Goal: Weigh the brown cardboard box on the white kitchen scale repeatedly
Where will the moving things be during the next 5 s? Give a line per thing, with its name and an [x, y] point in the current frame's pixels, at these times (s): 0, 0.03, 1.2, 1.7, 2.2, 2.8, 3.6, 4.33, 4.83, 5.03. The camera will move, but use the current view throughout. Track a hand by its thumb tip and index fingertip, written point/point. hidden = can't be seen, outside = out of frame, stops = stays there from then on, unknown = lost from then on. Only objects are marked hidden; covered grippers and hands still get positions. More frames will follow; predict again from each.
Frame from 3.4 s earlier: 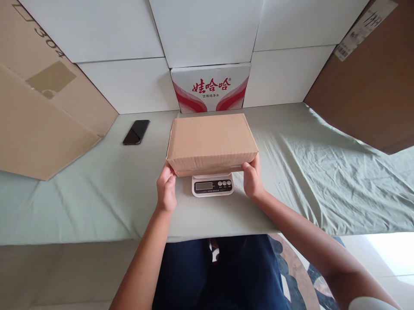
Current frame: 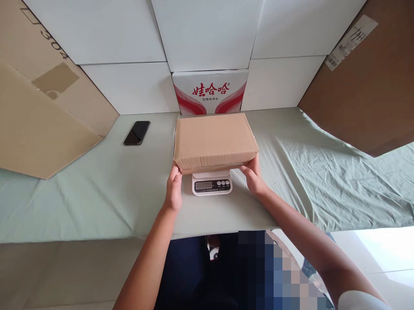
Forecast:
small brown cardboard box: [215, 143] [215, 143] [211, 145] [212, 145] [212, 146] [212, 146] [213, 142] [210, 122] stops
left hand: [177, 173]/[184, 154] [176, 173]/[184, 154] [175, 172]/[180, 155] [178, 173]/[181, 155] [156, 171]/[159, 152] [167, 171]/[168, 151] [176, 166]/[182, 151] [178, 127]/[187, 125] stops
right hand: [240, 166]/[248, 139] [239, 166]/[248, 139] [235, 169]/[246, 141] [236, 167]/[246, 138] [257, 157]/[269, 133] [253, 156]/[260, 135] [238, 158]/[242, 137] [225, 132]/[232, 114] stops

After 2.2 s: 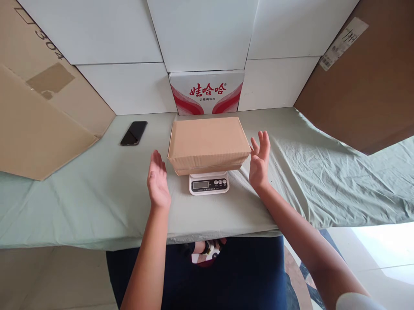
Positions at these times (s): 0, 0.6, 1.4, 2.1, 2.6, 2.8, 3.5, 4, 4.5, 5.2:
small brown cardboard box: [208, 146] [208, 146] [210, 142] [208, 122] [207, 123] [206, 123] [205, 123] [207, 124] [208, 146] [208, 146]
left hand: [153, 171]/[156, 152] [164, 171]/[165, 151] [173, 165]/[179, 151] [175, 128]/[185, 126] [175, 128]/[183, 125] [174, 128]/[183, 126] [176, 129]/[185, 129] [177, 148]/[181, 139] [171, 176]/[179, 159] [169, 174]/[178, 158]
right hand: [253, 156]/[264, 132] [249, 155]/[256, 134] [234, 158]/[238, 137] [222, 132]/[229, 114] [221, 132]/[227, 114] [221, 132]/[227, 115] [222, 135]/[224, 118] [227, 149]/[241, 121] [231, 169]/[242, 142] [235, 167]/[241, 143]

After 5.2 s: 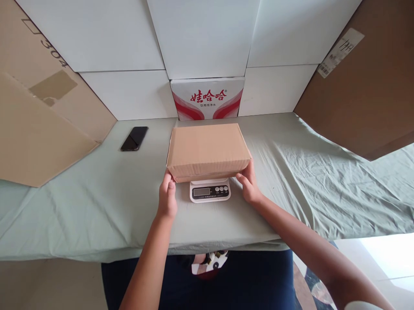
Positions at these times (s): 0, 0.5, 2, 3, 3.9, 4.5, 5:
small brown cardboard box: [208, 152] [208, 153] [208, 153] [208, 129] stops
left hand: [170, 181]/[179, 164] [168, 181]/[173, 162] [160, 180]/[173, 160] [160, 155]/[177, 141] [172, 132]/[183, 131] [154, 133]/[164, 129] [162, 133]/[171, 129]
right hand: [236, 174]/[242, 149] [243, 169]/[247, 146] [252, 158]/[248, 143] [241, 150]/[240, 131] [222, 135]/[225, 124] [234, 132]/[239, 123] [229, 135]/[229, 123]

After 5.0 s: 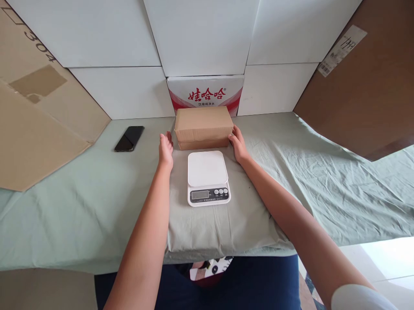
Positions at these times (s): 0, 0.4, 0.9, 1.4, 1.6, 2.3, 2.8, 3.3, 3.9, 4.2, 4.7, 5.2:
small brown cardboard box: [204, 127] [204, 128] [204, 128] [203, 123] [207, 124] [204, 152] stops
left hand: [158, 133]/[168, 129] [167, 132]/[173, 129] [169, 133]/[179, 129] [170, 135]/[180, 130] [166, 142]/[179, 134] [153, 191]/[170, 164] [157, 189]/[175, 165] [149, 188]/[165, 161] [151, 187]/[168, 161] [152, 188]/[170, 163] [152, 188]/[170, 163] [150, 185]/[176, 163]
right hand: [228, 135]/[228, 122] [225, 135]/[224, 125] [223, 137]/[223, 126] [220, 140]/[225, 121] [225, 148]/[233, 124] [232, 176]/[235, 149] [235, 174]/[238, 151] [241, 172]/[248, 147] [252, 162]/[249, 145] [248, 167]/[246, 146] [243, 170]/[244, 146] [235, 174]/[239, 149]

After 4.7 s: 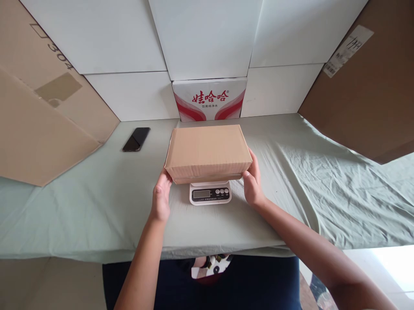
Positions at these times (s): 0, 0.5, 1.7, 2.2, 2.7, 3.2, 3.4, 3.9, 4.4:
small brown cardboard box: [208, 153] [208, 153] [208, 130] [207, 130] [207, 130] [210, 127] [211, 137] [210, 152] [212, 154]
left hand: [156, 186]/[174, 162] [155, 183]/[179, 162] [168, 136]/[185, 131] [160, 134]/[175, 129] [170, 136]/[186, 132] [164, 149]/[184, 137] [161, 166]/[182, 149] [164, 183]/[182, 163] [164, 181]/[182, 163]
right hand: [243, 170]/[245, 147] [236, 174]/[240, 150] [226, 138]/[227, 124] [228, 141]/[230, 124] [223, 144]/[225, 127] [227, 153]/[235, 132] [232, 168]/[240, 146] [236, 175]/[239, 153] [238, 172]/[241, 153]

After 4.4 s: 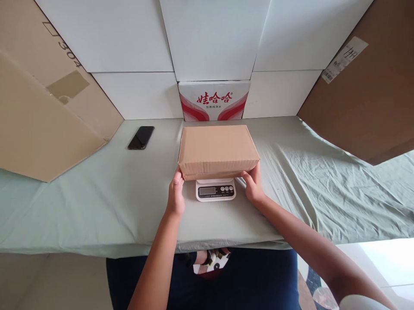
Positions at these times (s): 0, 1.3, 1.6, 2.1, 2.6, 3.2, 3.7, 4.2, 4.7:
small brown cardboard box: [217, 152] [217, 153] [217, 153] [216, 152] [213, 124] [211, 130] [211, 130] [212, 130] [213, 123]
left hand: [173, 177]/[189, 161] [166, 178]/[176, 157] [168, 178]/[180, 158] [176, 178]/[186, 162] [180, 133]/[189, 130] [177, 133]/[185, 130] [161, 134]/[170, 129] [181, 135]/[190, 134] [188, 139]/[192, 135]
right hand: [242, 170]/[245, 152] [259, 165]/[256, 148] [261, 164]/[257, 147] [245, 169]/[244, 152] [235, 132]/[238, 120] [234, 133]/[238, 123] [246, 131]/[253, 122] [232, 135]/[229, 127] [231, 136]/[235, 121]

